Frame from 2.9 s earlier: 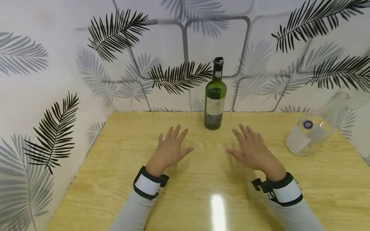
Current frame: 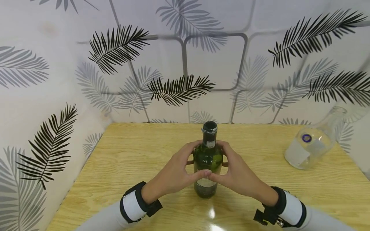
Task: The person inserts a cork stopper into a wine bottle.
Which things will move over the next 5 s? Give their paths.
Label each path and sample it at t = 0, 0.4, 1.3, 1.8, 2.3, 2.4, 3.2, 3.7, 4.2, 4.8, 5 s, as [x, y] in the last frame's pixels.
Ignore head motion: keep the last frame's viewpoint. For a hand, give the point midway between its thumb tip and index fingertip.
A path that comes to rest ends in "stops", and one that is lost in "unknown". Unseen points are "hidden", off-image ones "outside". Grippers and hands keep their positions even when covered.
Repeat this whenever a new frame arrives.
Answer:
cork stopper: hidden hidden [229, 155] [217, 119] [209, 127] [209, 126] [211, 127] [210, 126] [209, 127] [209, 124] [208, 124]
left hand: [207, 152] [207, 154] [208, 161] [208, 160] [207, 159] [207, 159] [207, 167] [207, 168] [207, 167] [203, 164] [203, 167]
right hand: [207, 153] [212, 157] [225, 153] [216, 121] [206, 132] [205, 133] [208, 133] [204, 133] [205, 133] [204, 155] [202, 157]

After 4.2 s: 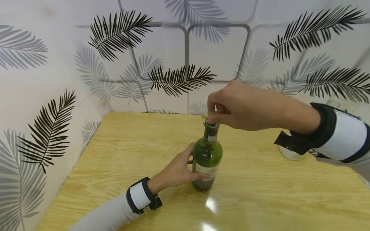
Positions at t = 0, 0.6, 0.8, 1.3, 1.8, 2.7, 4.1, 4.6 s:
green wine bottle: [207, 158] [205, 157] [204, 157] [197, 149] [180, 129] [163, 110] stops
clear glass bottle: [293, 147] [293, 147] [293, 147] [293, 147] [293, 147] [293, 147] [300, 134] [238, 133]
cork stopper: [212, 116] [210, 115] [209, 114] [199, 109] [177, 88] [154, 71] stops
left hand: [207, 156] [203, 153] [203, 156] [196, 151] [180, 132] [162, 108] [284, 129] [230, 130]
right hand: [209, 121] [205, 144] [203, 146] [195, 140] [179, 121] [174, 99] [294, 125] [236, 126]

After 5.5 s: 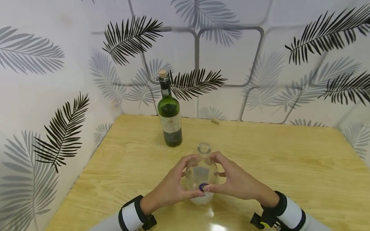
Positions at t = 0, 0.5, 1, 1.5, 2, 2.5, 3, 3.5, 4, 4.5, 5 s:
cork stopper: [215, 121] [215, 121] [218, 124] [221, 127] [226, 132] [206, 146] [206, 145] [206, 143] stops
right hand: [204, 167] [212, 129] [213, 119] [220, 121] [218, 132] [204, 146] [204, 145] [201, 146] [204, 145] stops

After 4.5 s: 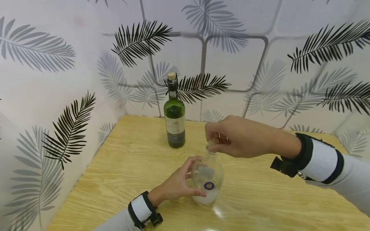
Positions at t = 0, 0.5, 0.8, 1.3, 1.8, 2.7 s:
clear glass bottle: [208, 175] [208, 175] [208, 175] [208, 175] [208, 173] [212, 134]
cork stopper: [213, 142] [214, 142] [214, 142] [213, 141] [212, 140] [217, 102]
left hand: [205, 169] [205, 170] [205, 169] [204, 168] [202, 165] [207, 131]
right hand: [210, 146] [210, 144] [211, 145] [209, 144] [212, 163] [216, 131]

